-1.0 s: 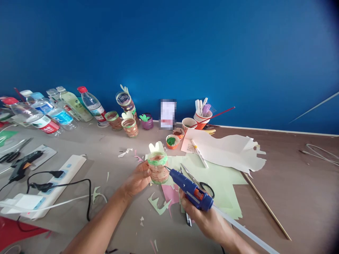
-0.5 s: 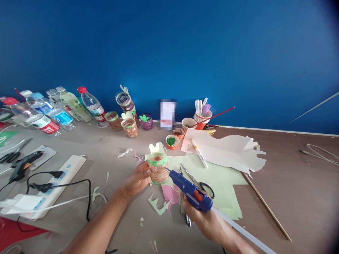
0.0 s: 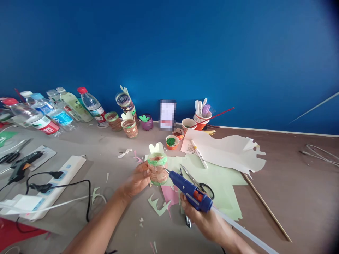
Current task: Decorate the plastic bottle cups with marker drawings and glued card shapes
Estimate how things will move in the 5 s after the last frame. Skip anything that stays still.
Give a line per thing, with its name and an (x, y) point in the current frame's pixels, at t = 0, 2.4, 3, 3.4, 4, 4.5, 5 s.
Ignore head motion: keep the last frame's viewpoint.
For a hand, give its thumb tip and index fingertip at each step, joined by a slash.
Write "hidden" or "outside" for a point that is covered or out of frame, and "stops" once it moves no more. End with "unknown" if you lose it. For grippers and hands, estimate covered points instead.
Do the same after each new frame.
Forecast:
brown plastic cup with green trim and card ears: (157, 169) (143, 156) (134, 153) (131, 152) (135, 154) (146, 158) (144, 157)
blue hot glue gun: (191, 193) (254, 219) (241, 204) stops
small pink card cutout: (139, 159) (139, 159) (139, 159) (142, 165) (147, 177) (154, 153) (151, 154)
left hand: (151, 171)/(162, 161) (136, 159)/(144, 150) (123, 157)/(136, 146) (121, 155)/(133, 145) (128, 157)/(139, 148) (141, 161)/(147, 154) (142, 161)/(146, 152)
right hand: (181, 200)/(186, 207) (246, 204)/(237, 193) (146, 181)/(141, 183) (142, 184)/(137, 184) (149, 175)/(147, 181) (152, 156)/(152, 159) (152, 157)/(152, 161)

